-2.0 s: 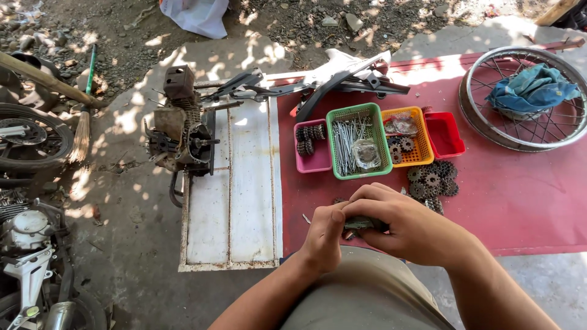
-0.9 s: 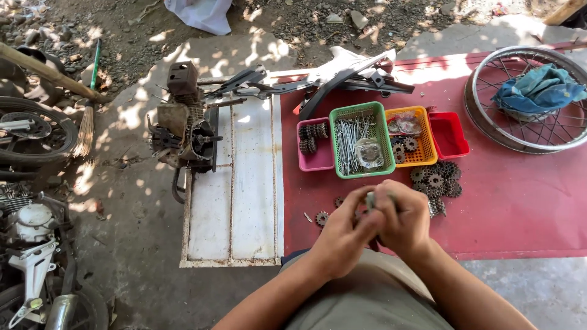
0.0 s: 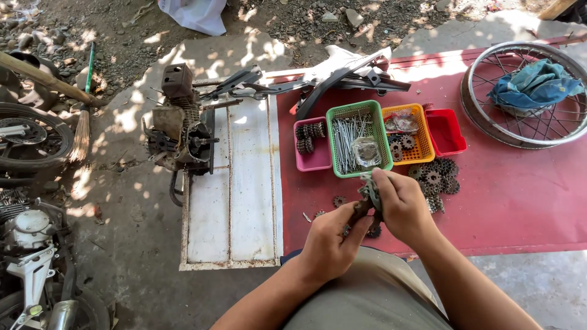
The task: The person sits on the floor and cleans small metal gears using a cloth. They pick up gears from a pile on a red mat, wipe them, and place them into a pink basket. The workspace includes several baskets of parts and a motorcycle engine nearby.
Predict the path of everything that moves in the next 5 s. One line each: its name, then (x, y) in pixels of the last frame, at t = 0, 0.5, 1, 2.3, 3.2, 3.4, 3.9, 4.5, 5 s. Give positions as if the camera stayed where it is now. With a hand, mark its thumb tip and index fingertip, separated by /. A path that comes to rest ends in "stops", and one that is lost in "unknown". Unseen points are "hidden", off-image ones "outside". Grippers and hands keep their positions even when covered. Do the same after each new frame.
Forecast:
gray-green cleaning cloth: (373, 194) (378, 197) (388, 193) (365, 203) (336, 196) (363, 156) (321, 222) (319, 197) (317, 182)
small rusty metal gear: (361, 208) (353, 202) (355, 194) (344, 205) (329, 209) (330, 203) (318, 206) (314, 160) (311, 158)
left hand: (368, 222)/(372, 212) (357, 214)/(356, 199) (354, 206)/(353, 192) (317, 188)/(337, 213) (322, 185)/(351, 183) (318, 177)/(349, 179) (309, 190)/(318, 201) (314, 158)/(319, 166) (309, 161)/(314, 170)
right hand: (377, 175)/(378, 198) (378, 189)/(368, 186) (402, 170)/(377, 170) (372, 173)/(351, 199) (324, 195)/(342, 173) (359, 155)/(371, 144) (314, 207)/(319, 205) (315, 169)/(316, 170) (314, 167)/(315, 161)

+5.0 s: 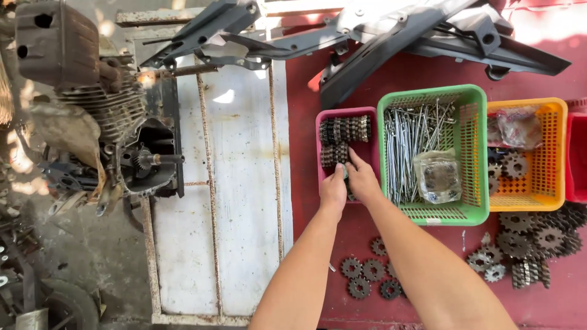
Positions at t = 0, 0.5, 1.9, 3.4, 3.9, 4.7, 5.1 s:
gray-green cleaning cloth: (349, 191) (390, 248) (388, 285) outside hidden hidden hidden
small toothed metal gear: (393, 269) (393, 269) (385, 275) outside outside outside hidden
left hand: (342, 165)/(346, 172) (359, 246)/(351, 237) (382, 264)/(374, 263) outside outside unknown
right hand: (347, 165)/(347, 149) (388, 234)/(383, 230) (397, 281)/(396, 268) outside unknown

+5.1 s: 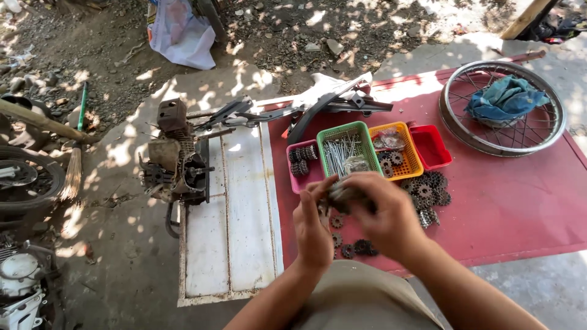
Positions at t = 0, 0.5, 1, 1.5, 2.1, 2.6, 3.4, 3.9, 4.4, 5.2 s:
gray-green cleaning cloth: (347, 195) (351, 221) (382, 211) (404, 202) (387, 205) (344, 221) (348, 212) (352, 216) (344, 223) (345, 206)
small toothed metal gear: (324, 204) (331, 221) (352, 226) (372, 219) (364, 213) (333, 210) (341, 210) (341, 211) (337, 198) (332, 204)
left hand: (303, 195)/(340, 179) (323, 219)/(332, 187) (335, 213)/(340, 181) (364, 214)/(371, 194) (353, 211)/(357, 185) (316, 189)/(338, 188) (324, 189)/(355, 183) (326, 189)/(355, 186) (314, 180)/(346, 173) (308, 180)/(344, 175)
right hand: (348, 202)/(344, 184) (351, 233)/(334, 208) (375, 220)/(367, 195) (402, 204)/(390, 184) (380, 203)/(373, 187) (346, 235)/(334, 208) (356, 222)/(344, 194) (347, 235)/(340, 207) (345, 236)/(332, 213) (355, 212)/(340, 194)

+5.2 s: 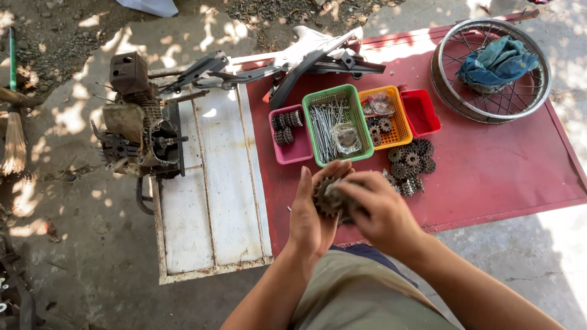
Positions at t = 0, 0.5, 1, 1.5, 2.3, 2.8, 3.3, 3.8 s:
gray-green cleaning cloth: (342, 199) (333, 203) (341, 192) (351, 206) (352, 192) (338, 202) (344, 186) (353, 188)
small toothed metal gear: (327, 196) (327, 189) (333, 198) (318, 189) (335, 195) (334, 181) (332, 195) (327, 195)
left hand: (300, 170)/(340, 162) (304, 168)/(342, 159) (317, 174)/(338, 157) (293, 166)/(314, 153) (316, 177)/(342, 165) (310, 168)/(342, 155) (301, 174)/(349, 160) (294, 196)/(346, 176)
right hand: (353, 205)/(337, 186) (338, 212)/(321, 196) (346, 188)/(330, 178) (351, 205)/(341, 187) (355, 197)/(338, 187) (342, 207)/(323, 199) (342, 187)/(328, 184) (348, 190)/(336, 180)

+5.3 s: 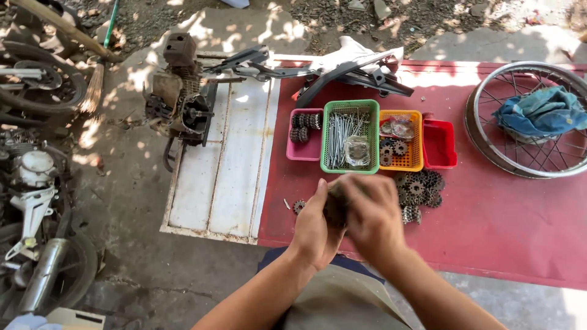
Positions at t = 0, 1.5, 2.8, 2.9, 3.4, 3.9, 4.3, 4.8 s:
gray-green cleaning cloth: (338, 202) (286, 204) (311, 193) (314, 183) (315, 172) (316, 163) (337, 221) (323, 233)
small toothed metal gear: (331, 207) (269, 188) (301, 149) (302, 148) (303, 140) (307, 128) stops
left hand: (322, 184)/(353, 180) (284, 175)/(309, 176) (307, 168)/(309, 176) (310, 161)/(310, 169) (310, 151)/(306, 155) (311, 146)/(310, 151) (314, 211)/(309, 202) (314, 226)/(311, 217)
right hand: (350, 204)/(337, 180) (286, 223)/(279, 191) (306, 190)/(307, 185) (308, 179)/(307, 177) (309, 157)/(311, 154) (320, 149)/(318, 146) (328, 215)/(331, 214) (317, 217)/(322, 220)

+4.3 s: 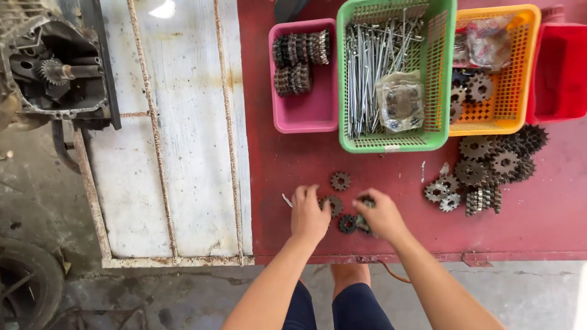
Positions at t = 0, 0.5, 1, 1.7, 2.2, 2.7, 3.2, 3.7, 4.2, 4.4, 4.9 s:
gray-green cleaning cloth: (364, 215) (343, 227) (337, 232) (340, 279) outside outside outside outside hidden outside hidden
small dark metal gear: (331, 205) (331, 212) (330, 220) (322, 328) hidden hidden hidden hidden hidden hidden hidden
left hand: (328, 204)/(317, 187) (330, 225)/(323, 206) (324, 222)/(325, 211) (335, 244)/(364, 214) outside/(390, 304) outside outside unknown
right hand: (350, 209)/(353, 201) (332, 208)/(338, 203) (333, 222)/(340, 220) (333, 314)/(349, 258) outside outside outside outside unknown

